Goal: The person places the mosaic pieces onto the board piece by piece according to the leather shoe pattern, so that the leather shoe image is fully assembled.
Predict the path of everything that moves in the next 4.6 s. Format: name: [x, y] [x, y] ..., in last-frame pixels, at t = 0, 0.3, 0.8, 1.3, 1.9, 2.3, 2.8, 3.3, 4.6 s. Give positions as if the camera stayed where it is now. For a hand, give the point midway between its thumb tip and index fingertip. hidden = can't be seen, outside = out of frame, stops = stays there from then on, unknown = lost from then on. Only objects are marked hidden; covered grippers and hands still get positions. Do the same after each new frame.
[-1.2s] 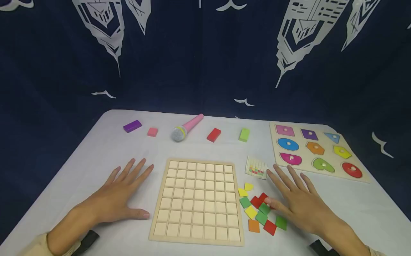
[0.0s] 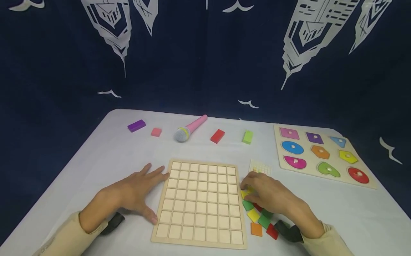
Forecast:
yellow rounded-corner mosaic tile: [245, 193] [245, 192] [246, 194] [236, 190] [202, 187] [185, 192] [180, 195] stops
right hand: [247, 195] [247, 195] [250, 196] [239, 190] [207, 185] [190, 191] [184, 192] [185, 194] [253, 190]

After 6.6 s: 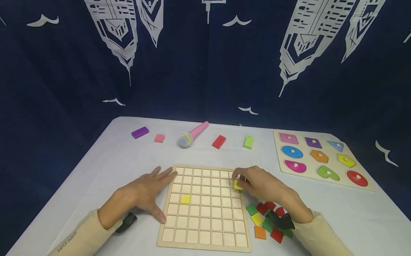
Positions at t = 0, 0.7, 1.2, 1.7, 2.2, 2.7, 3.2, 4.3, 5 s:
yellow rounded-corner mosaic tile: [238, 185] [211, 192] [206, 199] stops
right hand: [239, 183] [215, 188] [209, 197] [209, 199] [210, 201] [220, 193] [244, 199] [262, 217] [262, 220]

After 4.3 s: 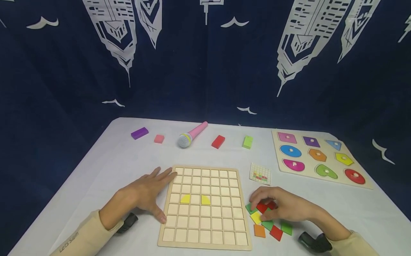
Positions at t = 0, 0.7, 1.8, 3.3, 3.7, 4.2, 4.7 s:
yellow square mosaic tile: [256, 218] [256, 217] [258, 215] [194, 210] stops
right hand: [261, 215] [261, 218] [261, 220] [200, 215] [204, 214] [240, 216] [258, 234]

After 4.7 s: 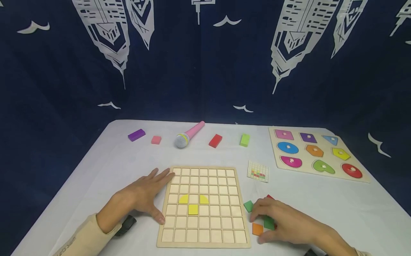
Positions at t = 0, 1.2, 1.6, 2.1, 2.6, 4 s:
orange square mosaic tile: [258, 230] [223, 208] [195, 206] [184, 206] stops
right hand: [256, 232] [226, 211] [199, 210] [188, 211] [190, 210] [254, 209]

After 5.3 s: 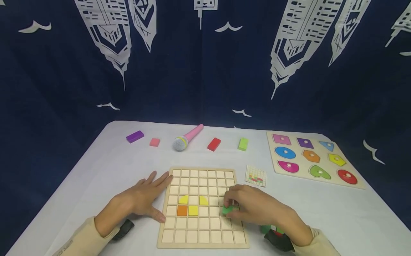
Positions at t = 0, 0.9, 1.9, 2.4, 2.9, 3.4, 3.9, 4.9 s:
green square mosaic tile: [228, 210] [181, 222] stops
red square mosaic tile: [267, 204] [267, 204] [267, 204] [267, 204] [267, 204] [262, 199] [231, 205] [192, 221]
right hand: [231, 213] [187, 225] [234, 216] [259, 204] [267, 204] [265, 200] [236, 205] [198, 219]

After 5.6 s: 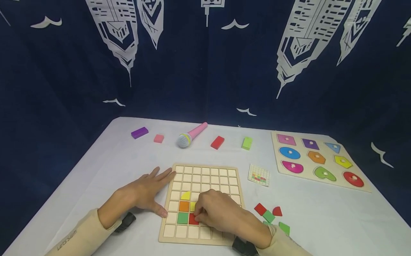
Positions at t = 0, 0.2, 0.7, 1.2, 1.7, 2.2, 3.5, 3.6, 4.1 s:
red square mosaic tile: [260, 209] [260, 209] [260, 209] [259, 208] [261, 210] [254, 209] [206, 220] stops
right hand: [200, 219] [209, 214] [256, 207] [263, 208] [264, 210] [259, 212] [211, 218] [212, 221] [218, 224]

